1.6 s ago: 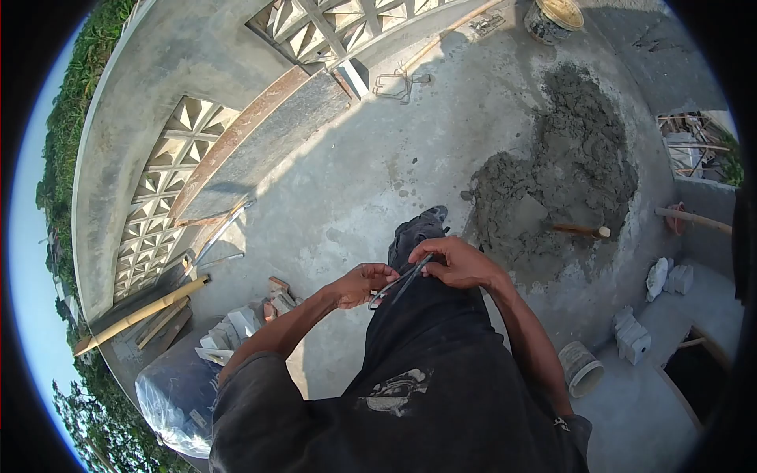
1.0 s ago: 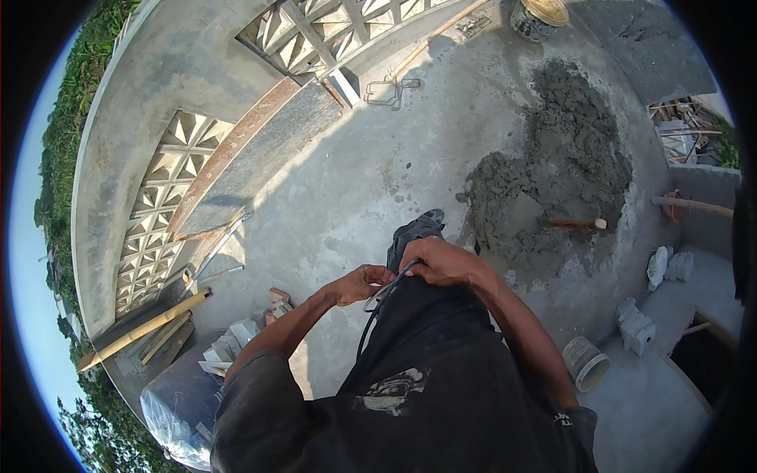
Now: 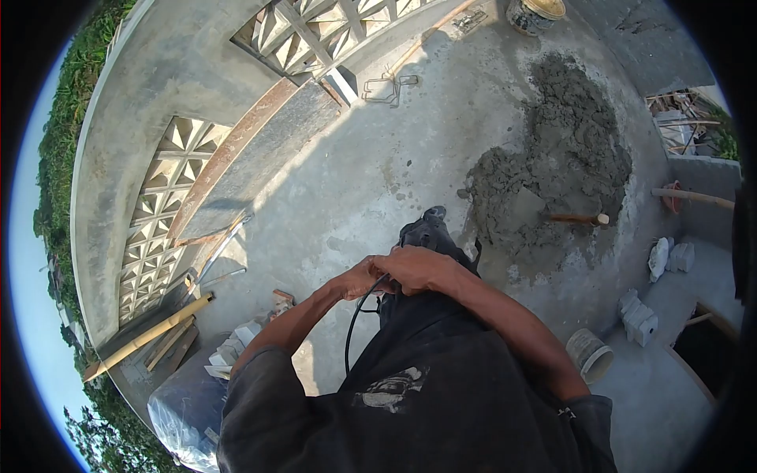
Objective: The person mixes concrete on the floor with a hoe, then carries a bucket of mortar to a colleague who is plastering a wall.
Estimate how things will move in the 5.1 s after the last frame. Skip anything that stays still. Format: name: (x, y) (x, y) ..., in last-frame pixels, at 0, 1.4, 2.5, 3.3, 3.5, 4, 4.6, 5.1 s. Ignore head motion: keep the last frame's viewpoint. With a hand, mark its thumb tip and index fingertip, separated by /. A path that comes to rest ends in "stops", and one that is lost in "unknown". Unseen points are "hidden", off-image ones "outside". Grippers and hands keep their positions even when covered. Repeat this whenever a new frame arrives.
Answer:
black cable: (367, 297) hidden hidden hidden hidden hidden (412, 345) (430, 338)
left hand: (393, 292)/(401, 274) (404, 291)/(408, 281) (432, 320)/(435, 313) (421, 338)/(424, 335) (423, 340)/(425, 337) (423, 338)/(425, 335) (417, 341)/(425, 337) (445, 321)/(447, 322)
right hand: (397, 284)/(385, 271) (403, 283)/(401, 269) (416, 324)/(413, 313) (407, 330)/(405, 323) (411, 328)/(409, 318) (420, 335)/(420, 325) (421, 344)/(421, 334) (452, 332)/(445, 314)

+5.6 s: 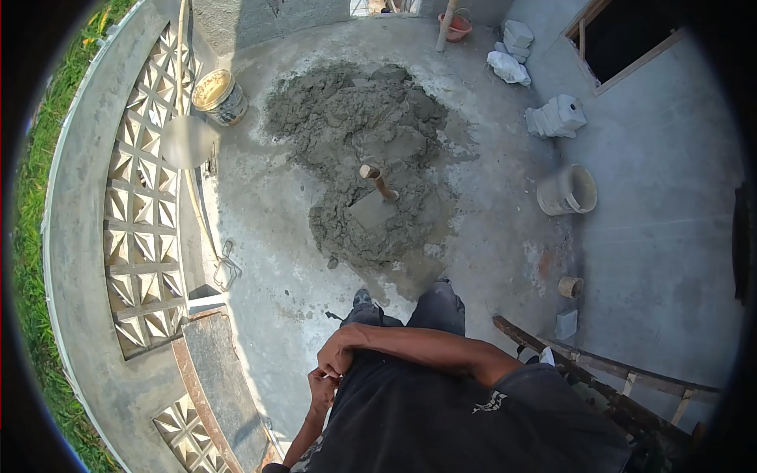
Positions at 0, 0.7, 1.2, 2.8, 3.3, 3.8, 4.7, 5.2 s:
orange bucket with yellow handle: (455, 27) (455, 27) (455, 27) (455, 27) (455, 27) (455, 27) (456, 26) (485, 29)
left hand: (339, 372)/(337, 368) (502, 265)/(493, 257) (526, 152)/(524, 153) unknown
right hand: (347, 370)/(336, 366) (523, 211)/(507, 209) (552, 140)/(546, 138) unknown

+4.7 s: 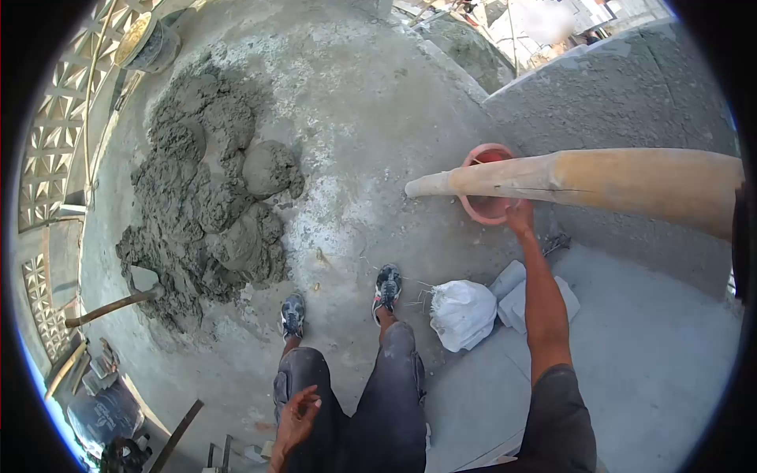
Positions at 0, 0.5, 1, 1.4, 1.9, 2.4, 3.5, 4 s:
orange bucket with yellow handle: (490, 189) (499, 262) (344, 398) (231, 351) (192, 347) (209, 338) stops
hoe with wooden handle: (116, 305) (116, 305) (116, 305) (116, 305) (116, 305) (114, 311) (132, 311) (130, 348)
left hand: (318, 404)/(313, 389) (276, 429)/(274, 418) (158, 452)/(158, 448) (144, 438)/(145, 436) (76, 360)/(68, 351) (85, 340)/(81, 333) (88, 334)/(90, 327) (78, 384)/(81, 369)
right hand: (508, 207)/(519, 192) (531, 276)/(530, 283) (323, 425)/(338, 423) (232, 395)/(235, 397) (181, 379)/(183, 378) (196, 383)/(207, 387) (121, 283)/(122, 285) (117, 315)/(118, 318)

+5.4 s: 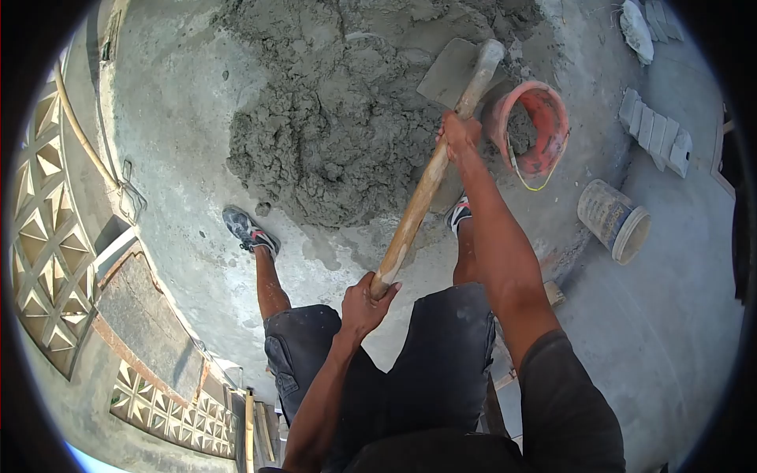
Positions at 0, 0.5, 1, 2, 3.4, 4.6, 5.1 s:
orange bucket with yellow handle: (528, 127) (528, 127) (528, 127) (528, 127) (528, 127) (576, 147) (599, 267)
hoe with wooden handle: (434, 169) (391, 267) (576, 294) (451, 179) (551, 247) (420, 174) (386, 231)
left hand: (398, 292)/(379, 294) (414, 411)/(378, 356) outside (430, 309)/(413, 308) (387, 306)/(385, 297) (417, 320)/(379, 313) (401, 430)/(385, 430)
right hand: (445, 119)/(446, 124) (378, 196)/(385, 199) (566, 201)/(568, 205) (454, 135)/(456, 139) (592, 225)/(596, 229) (602, 171)/(601, 179) (620, 277)/(623, 277)

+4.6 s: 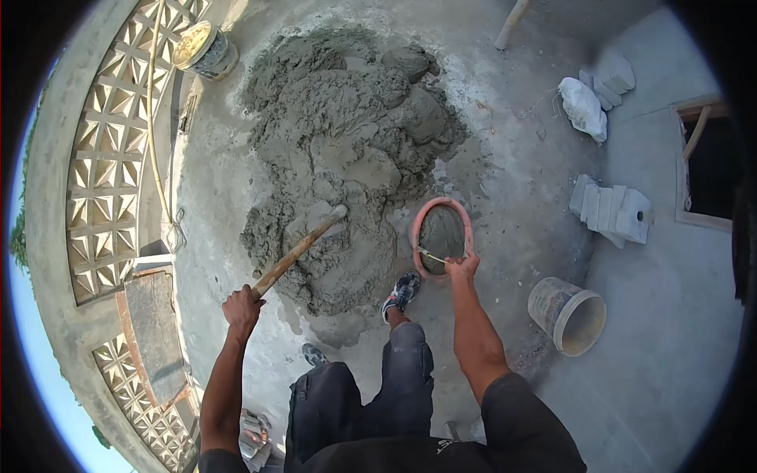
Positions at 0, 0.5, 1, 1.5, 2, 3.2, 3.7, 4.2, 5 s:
orange bucket with yellow handle: (442, 238) (468, 343) (343, 396) (232, 406) (246, 463) outside outside outside outside
hoe with wooden handle: (298, 250) (275, 271) (275, 271) hidden hidden hidden hidden hidden hidden
left hand: (265, 303)/(249, 290) (289, 444)/(280, 444) (225, 447)/(228, 445) outside outside outside outside outside outside
right hand: (467, 253)/(465, 259) (487, 344)/(492, 345) (333, 416)/(337, 417) (242, 436)/(241, 436) outside outside outside outside outside

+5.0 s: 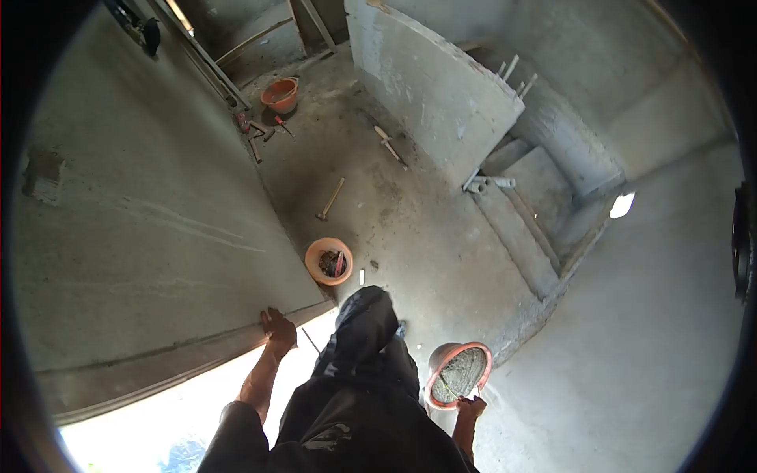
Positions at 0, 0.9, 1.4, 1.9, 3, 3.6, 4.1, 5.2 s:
orange bucket with yellow handle: (458, 374) (468, 238) (404, 131) (333, 77) (330, 67) stops
left hand: (291, 338)/(281, 321) (298, 138)/(300, 135) (255, 122)/(256, 126) (234, 95)/(235, 100) (245, 71)/(246, 77) (281, 74)/(283, 77) (276, 58)/(276, 62) (278, 51)/(282, 57)
right hand: (478, 396)/(475, 399) (474, 248)/(481, 249) (413, 116)/(409, 117) (336, 58)/(338, 60) (318, 55)/(320, 58) (329, 56)/(329, 59) (324, 55)/(324, 57) (310, 66)/(313, 72)

